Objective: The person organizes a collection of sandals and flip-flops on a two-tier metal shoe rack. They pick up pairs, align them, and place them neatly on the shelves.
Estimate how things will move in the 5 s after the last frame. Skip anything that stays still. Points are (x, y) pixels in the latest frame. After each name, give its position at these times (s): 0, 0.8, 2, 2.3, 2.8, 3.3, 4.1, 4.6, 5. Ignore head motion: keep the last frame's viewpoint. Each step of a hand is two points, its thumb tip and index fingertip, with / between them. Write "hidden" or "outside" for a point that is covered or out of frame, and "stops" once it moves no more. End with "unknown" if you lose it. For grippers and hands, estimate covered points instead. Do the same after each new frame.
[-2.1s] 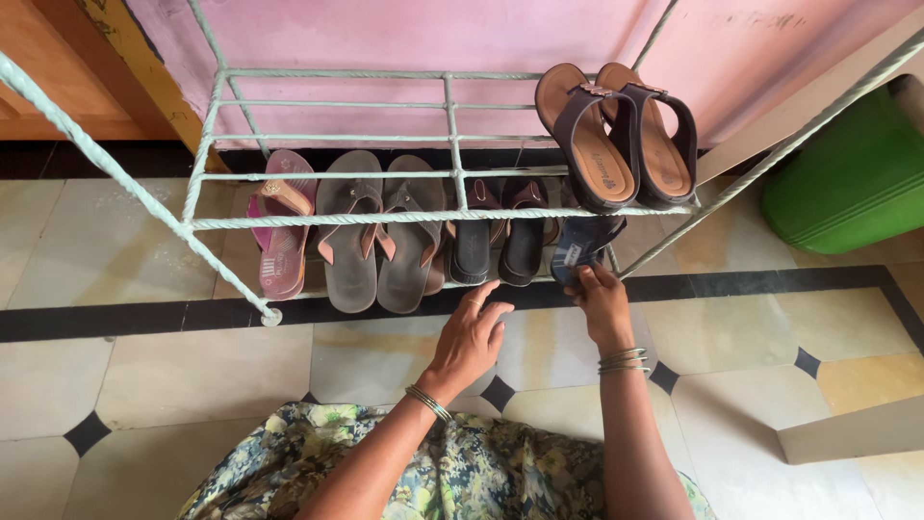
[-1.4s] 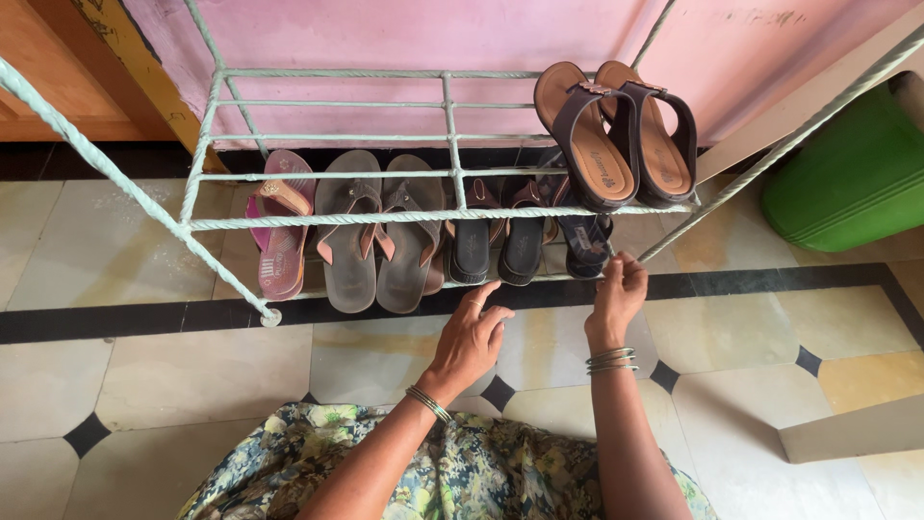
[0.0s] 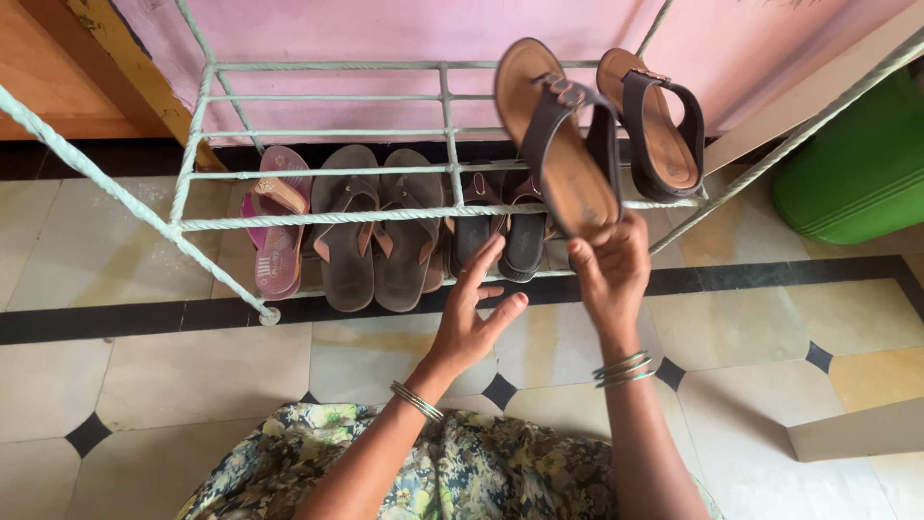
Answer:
brown sandal with tan insole: (559, 140) (515, 276) (337, 214) (342, 211) (343, 218) stops
brown sandal with tan insole: (653, 124) (653, 124) (653, 124) (653, 124) (644, 123) (632, 126) (509, 229) (465, 278) (423, 218)
left hand: (523, 298)/(500, 237) (471, 318)/(467, 297) (327, 253)/(300, 232) (358, 259)/(310, 237) (390, 257)/(371, 232) (406, 264)/(397, 242) (506, 297)/(484, 254) (495, 322)/(488, 302) (435, 268)/(414, 233)
right hand: (574, 242)/(597, 238) (465, 362)/(457, 347) (666, 235)/(676, 224) (670, 219)/(735, 196) (615, 211)/(662, 188) (587, 216)/(628, 177) (579, 270)/(604, 280) (533, 317)/(565, 307) (459, 318)/(456, 290)

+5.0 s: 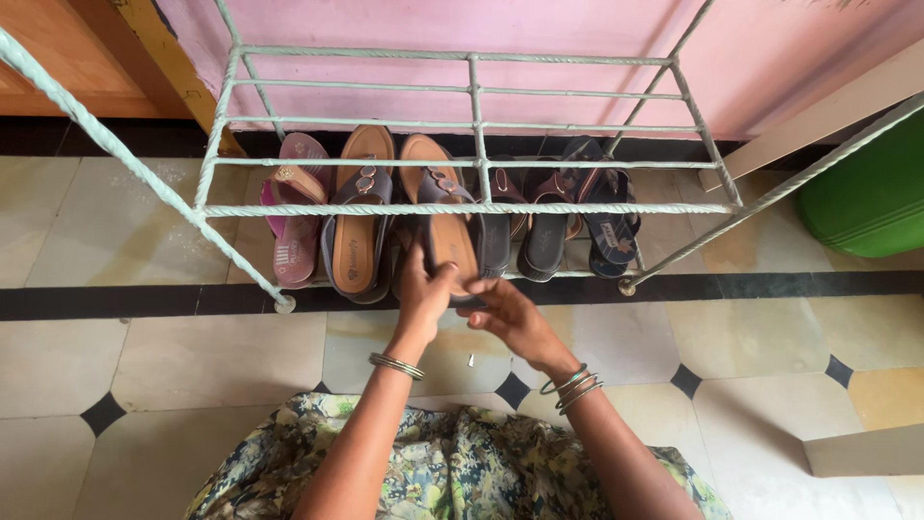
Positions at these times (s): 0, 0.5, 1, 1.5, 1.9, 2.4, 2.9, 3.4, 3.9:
brown sandal with tan insole: (442, 217) (424, 214) stops
black sandal with maroon strap: (549, 221) (549, 221) (549, 221) (546, 226) (547, 230) (532, 256) (539, 294) (453, 214) (347, 163)
left hand: (451, 266)/(432, 231) (408, 258)/(406, 219) (468, 274)/(480, 255) (495, 298)/(508, 282) (509, 291)/(507, 268) (512, 287)/(488, 263) (480, 345)/(475, 304) (415, 321)/(393, 273) (314, 242)/(305, 218)
right hand: (475, 318)/(472, 290) (472, 317)/(468, 289) (513, 284)/(518, 267) (539, 264)/(558, 256) (551, 262)/(545, 262) (524, 287)/(512, 284) (475, 365)/(481, 336) (420, 343)/(443, 284) (346, 258)/(372, 195)

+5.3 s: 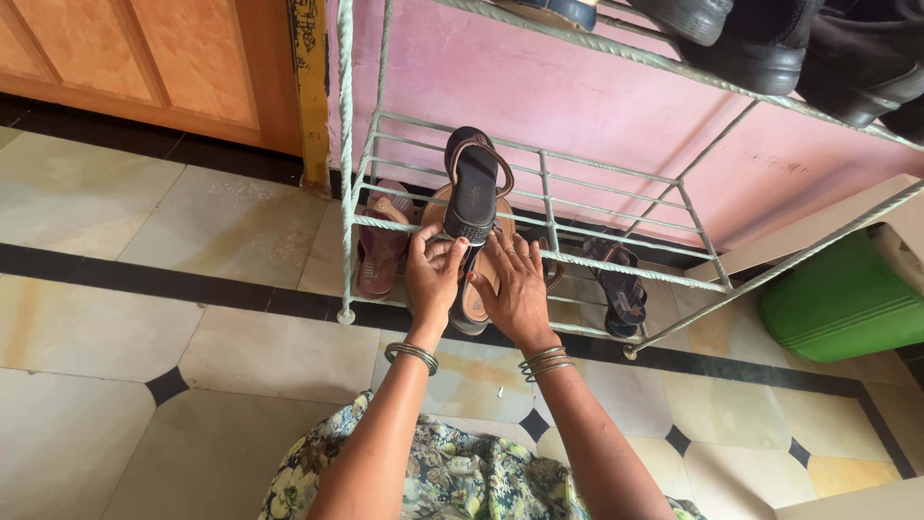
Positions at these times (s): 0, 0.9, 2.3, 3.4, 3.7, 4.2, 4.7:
black sandal with maroon strap: (543, 260) (543, 260) (538, 273) (540, 280) (537, 282) (538, 289) (540, 298)
left hand: (461, 240)/(443, 226) (462, 242)/(444, 226) (526, 350)/(532, 317) (528, 346)/(529, 307) (527, 345)/(526, 301) (529, 338)/(531, 313) (526, 319)/(520, 303)
right hand: (468, 274)/(491, 232) (470, 288)/(492, 232) (549, 315)/(551, 297) (571, 312)/(553, 302) (566, 313)/(546, 307) (546, 320)/(529, 322) (530, 333)/(516, 329)

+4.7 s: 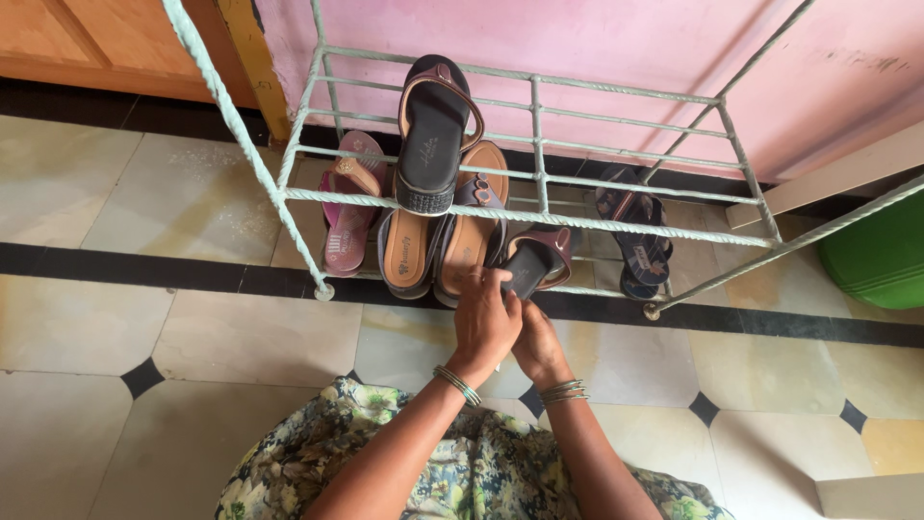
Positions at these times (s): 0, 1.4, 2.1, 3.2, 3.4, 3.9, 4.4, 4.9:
black sandal with maroon strap: (534, 264) (539, 275) (333, 142) (324, 134) (325, 130) (325, 129) stops
left hand: (512, 294)/(504, 276) (482, 265)/(476, 220) (311, 183)/(298, 174) (355, 195)/(283, 182) stops
right hand: (524, 304)/(510, 299) (490, 314)/(499, 286) (374, 211)/(416, 155) (372, 219)/(406, 156) (379, 219)/(411, 154) (383, 219)/(417, 149) (373, 219)/(422, 147) (382, 213)/(422, 144)

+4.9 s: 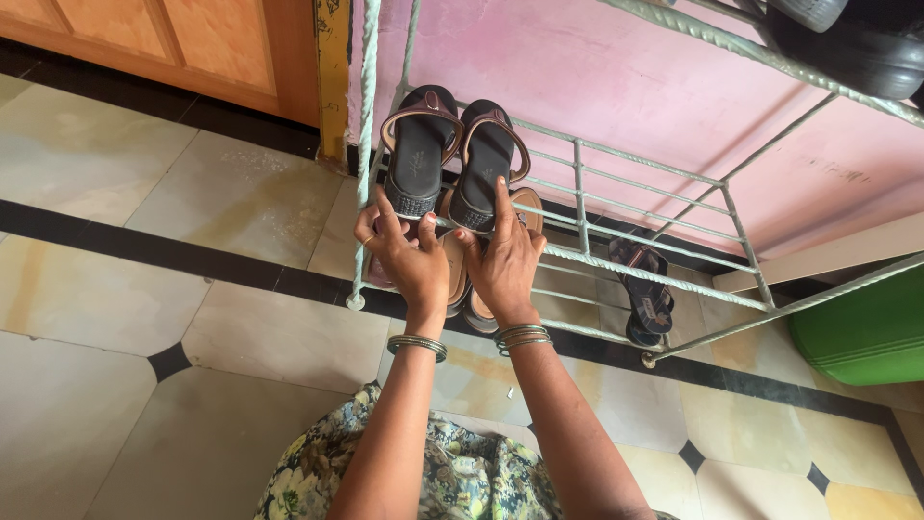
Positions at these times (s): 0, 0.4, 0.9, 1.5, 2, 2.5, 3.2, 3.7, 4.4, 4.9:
brown sandal with tan insole: (500, 263) (500, 263) (500, 263) (500, 263) (500, 263) (517, 253) (540, 256) (618, 294) (804, 284) (780, 250)
left hand: (432, 216)/(378, 186) (438, 219)/(377, 189) (445, 223)/(374, 189) (448, 227)/(378, 204) (480, 267)/(457, 248) (490, 274)/(476, 257) (511, 294)/(497, 257) (536, 330)/(547, 308) (594, 313)/(598, 290) (614, 338)/(626, 305)
right hand: (456, 232)/(507, 179) (455, 231)/(507, 180) (458, 232)/(511, 181) (463, 238)/(526, 196) (483, 279)/(510, 227) (482, 325)/(502, 292) (518, 318)/(530, 289) (533, 364)/(527, 348) (575, 342)/(595, 327) (696, 325)/(688, 310)

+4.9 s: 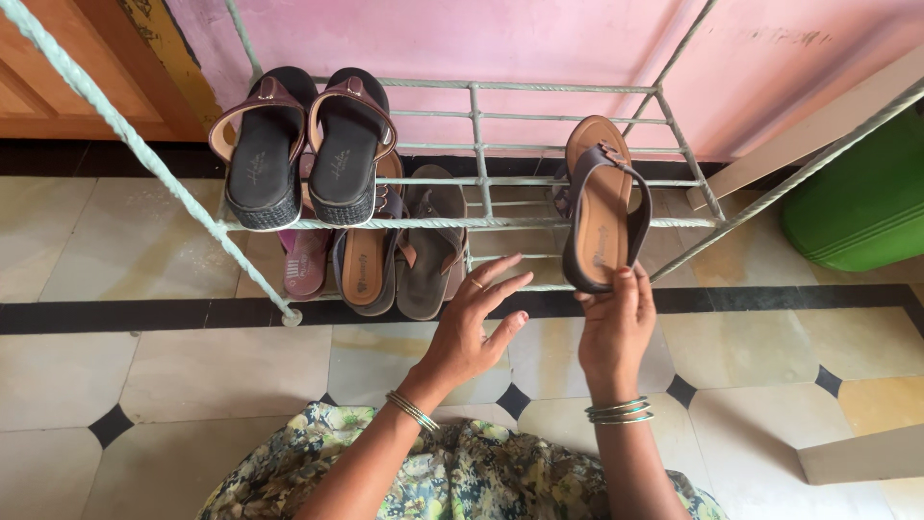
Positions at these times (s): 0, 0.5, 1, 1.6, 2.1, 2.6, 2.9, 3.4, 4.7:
brown sandal with tan insole: (603, 204) (676, 186) (695, 167) (697, 163) (707, 163) (717, 162) (715, 164) (712, 164) (700, 159)
left hand: (524, 317)/(529, 276) (521, 322)/(534, 297) (511, 303)/(521, 255) (616, 246)/(622, 189) (638, 228)/(607, 171) (642, 234)/(601, 179) stops
right hand: (627, 271)/(619, 255) (714, 247)/(689, 243) (692, 242)/(723, 232) (680, 239)/(701, 223) (693, 243)/(719, 224) (680, 250)/(714, 220) (689, 250)/(707, 208) (679, 251)/(704, 203) (648, 248)/(683, 213)

